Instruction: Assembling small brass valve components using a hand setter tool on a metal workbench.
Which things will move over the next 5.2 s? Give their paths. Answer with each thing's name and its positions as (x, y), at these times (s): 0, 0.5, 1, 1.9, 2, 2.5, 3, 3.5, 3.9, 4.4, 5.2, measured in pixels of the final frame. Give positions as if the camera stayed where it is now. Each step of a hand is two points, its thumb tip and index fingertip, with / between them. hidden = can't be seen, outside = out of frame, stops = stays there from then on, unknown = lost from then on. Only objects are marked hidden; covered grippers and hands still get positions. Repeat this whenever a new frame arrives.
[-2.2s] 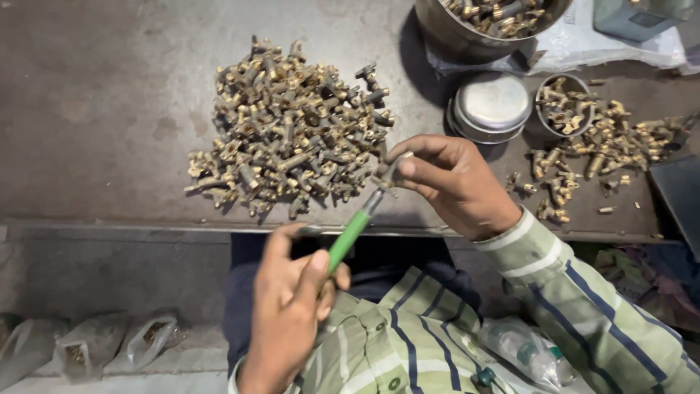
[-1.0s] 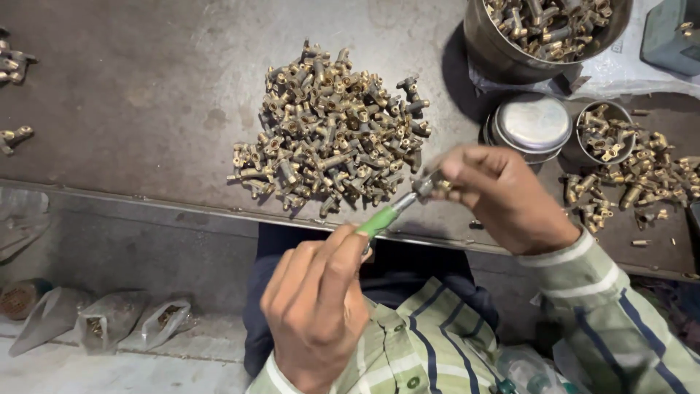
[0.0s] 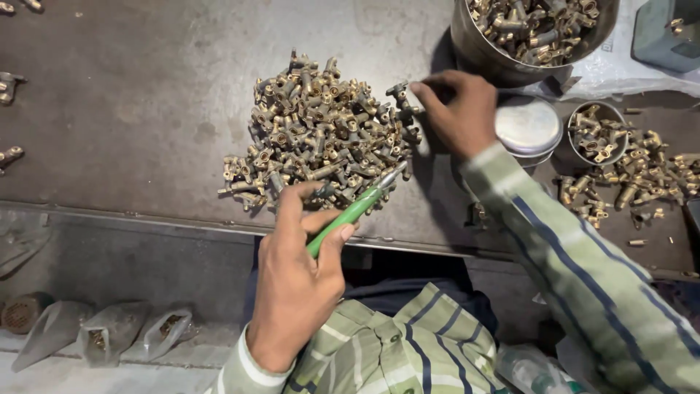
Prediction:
green-handled setter tool: (350, 216) (350, 216) (357, 251) (358, 247) (357, 255) (364, 258) (477, 291) (477, 289) (473, 292) (411, 249) (363, 245)
brass valve body: (400, 94) (422, 125) (398, 207) (412, 185) (409, 195) hidden hidden hidden hidden hidden (431, 192)
left hand: (342, 226)/(318, 187) (338, 228)/(316, 197) (352, 262)/(333, 224) (346, 258)/(329, 222) (344, 259)/(326, 222) (350, 255)/(334, 221) (371, 275)/(353, 206) (351, 267)/(364, 208) (353, 265)/(377, 207) (376, 273)/(333, 201) (337, 259)/(321, 225)
right hand: (412, 89)/(423, 84) (436, 130)/(431, 110) (412, 212)/(402, 183) (424, 186)/(416, 146) (409, 200)/(407, 149) (388, 230)/(367, 220) (438, 245)/(415, 217) (437, 243)/(411, 221) (436, 242)/(409, 217) (403, 205)/(386, 191) (451, 185)/(426, 160)

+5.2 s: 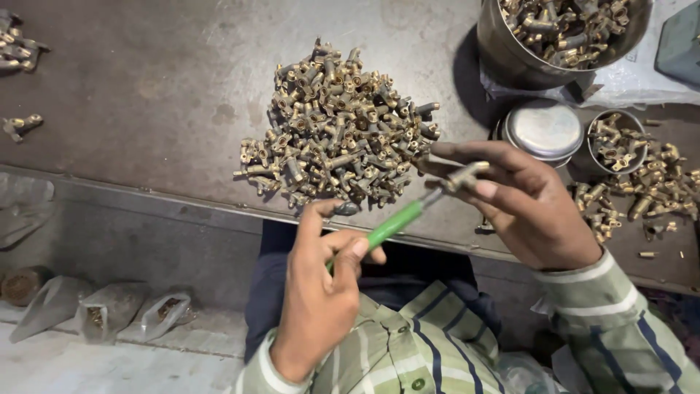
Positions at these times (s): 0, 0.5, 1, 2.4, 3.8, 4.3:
green-handled setter tool: (385, 230) (372, 234) (374, 236) (383, 223) (369, 236) (355, 238)
brass valve body: (464, 178) (443, 182) (445, 184) (440, 178) (452, 185) hidden
left hand: (358, 242)/(345, 206) (350, 254)/(336, 222) (354, 249)/(342, 223) (363, 248)/(360, 224) (356, 243)/(335, 203) (348, 247)/(322, 212)
right hand: (479, 175)/(453, 150) (465, 172)/(445, 162) (464, 172)/(445, 169) (473, 167)/(448, 167) (466, 176)/(451, 168) (477, 94)/(475, 89)

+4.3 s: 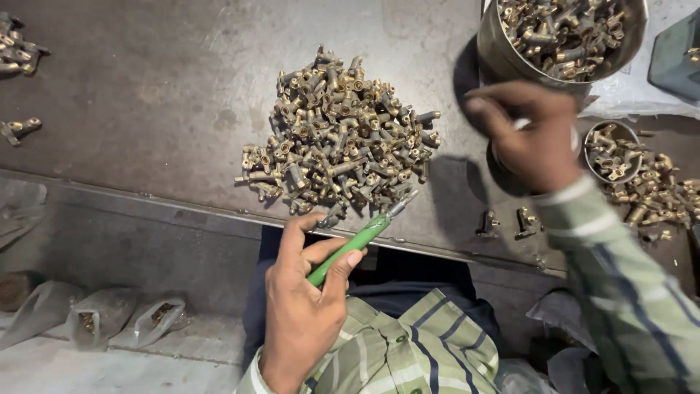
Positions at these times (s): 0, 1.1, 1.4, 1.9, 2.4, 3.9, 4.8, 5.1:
green-handled setter tool: (357, 243) (355, 265) (328, 273) (398, 252) (496, 290) (382, 235) (377, 247) (390, 232)
brass valve body: (428, 139) (397, 220) (359, 236) hidden hidden (465, 178) (449, 192) (458, 184)
left hand: (350, 252)/(324, 216) (348, 279)/(326, 246) (319, 283)/(304, 256) (386, 262)/(356, 217) (383, 271)/(385, 198) (360, 256)/(355, 232) (360, 254)/(347, 225) (374, 254)/(367, 222)
right hand: (480, 101)/(479, 95) (429, 219)/(420, 191) (426, 191)/(413, 179) (437, 220)/(415, 209) (467, 243)/(443, 213) (492, 165)/(468, 157) (464, 188)/(449, 181) (471, 189)/(460, 178)

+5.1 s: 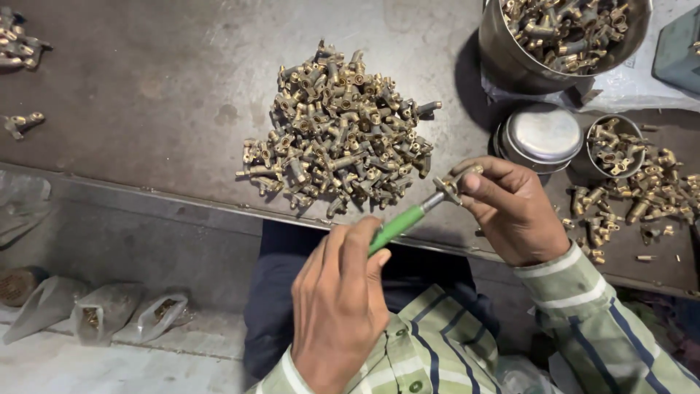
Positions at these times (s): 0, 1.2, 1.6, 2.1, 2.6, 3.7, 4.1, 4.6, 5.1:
green-handled setter tool: (390, 230) (381, 240) (385, 232) (378, 248) (364, 239) (400, 210) (366, 268) (366, 259) (416, 269)
brass valve body: (457, 183) (470, 159) (447, 182) (449, 196) hidden hidden hidden hidden hidden
brass valve body: (428, 108) (428, 108) (428, 108) (428, 108) (428, 108) (454, 174) (420, 229) (401, 214) hidden
left hand: (375, 252)/(367, 221) (373, 250)/(358, 222) (359, 250)/(361, 224) (369, 253)/(347, 217) (354, 249)/(331, 217) (383, 230)/(386, 195) (355, 278)/(339, 234) (354, 266)/(338, 236) (409, 267)/(375, 213)
right hand: (470, 187)/(460, 177) (485, 154)/(471, 135) (471, 167)/(447, 170) (463, 193)/(450, 183) (599, 35)/(581, 39) (461, 188)/(451, 165) (436, 239)/(412, 210) (408, 218)/(397, 194) (438, 227)/(415, 215)

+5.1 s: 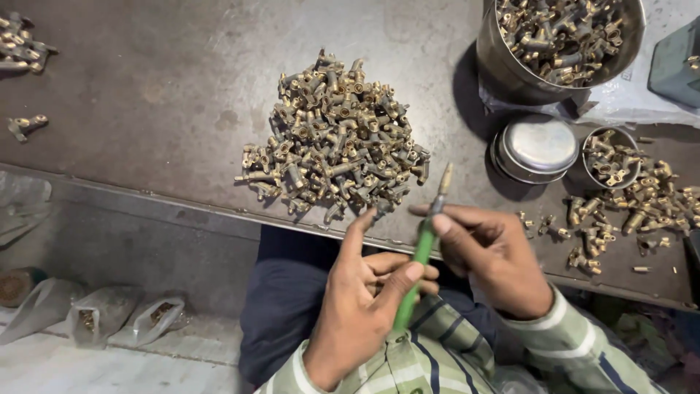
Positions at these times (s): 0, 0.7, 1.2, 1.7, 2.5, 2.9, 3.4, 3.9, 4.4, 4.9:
green-handled setter tool: (417, 268) (510, 295) (489, 284) (386, 216) (377, 235) (381, 227) (382, 249) (384, 255) (381, 250) (379, 247)
brass valve body: hidden hidden hidden hidden (446, 193) (432, 196) (463, 196) (441, 197) (440, 194) (458, 195)
left hand: (411, 265)/(378, 211) (360, 263)/(413, 199) (382, 254)/(408, 194) (373, 242)/(349, 202) (351, 245)/(346, 208) (352, 252)/(357, 229) (357, 264)/(347, 229) (364, 262)/(356, 231) (374, 256)/(363, 225) (372, 254)/(358, 223)
right hand: (439, 227)/(417, 215) (474, 235)/(436, 219) (464, 229)/(433, 208) (445, 185)/(424, 173) (466, 187)/(448, 172) (452, 185)/(440, 195) (470, 196)/(451, 191) (454, 196)/(442, 181) (463, 191)/(447, 182) (487, 177)/(452, 177)

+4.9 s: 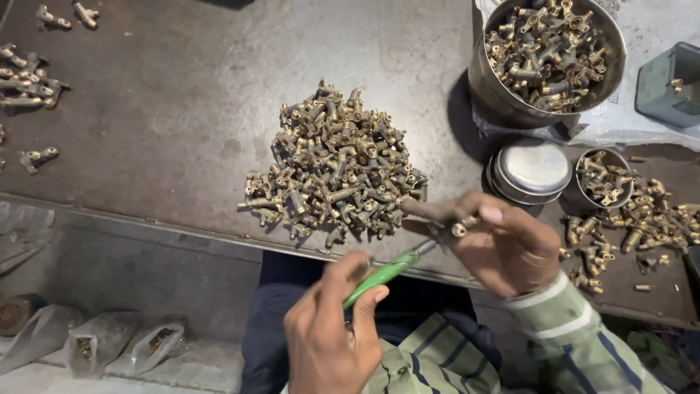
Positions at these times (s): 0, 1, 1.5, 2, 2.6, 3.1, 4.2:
green-handled setter tool: (381, 276) (338, 272) (346, 273) (394, 268) (328, 293) (408, 289) (457, 289)
brass valve body: (421, 193) (421, 193) (447, 206) (432, 240) (361, 249) hidden hidden
left hand: (374, 283)/(360, 253) (334, 279)/(310, 251) (347, 277)/(323, 245) (379, 295)/(380, 248) (324, 307)/(302, 277) (407, 287)/(375, 241) (414, 294)/(376, 226)
right hand: (483, 209)/(450, 208) (453, 185)/(450, 175) (458, 202)/(452, 189) (438, 248)/(424, 232) (390, 235)/(381, 218) (430, 256)/(408, 250) (451, 237)/(428, 225)

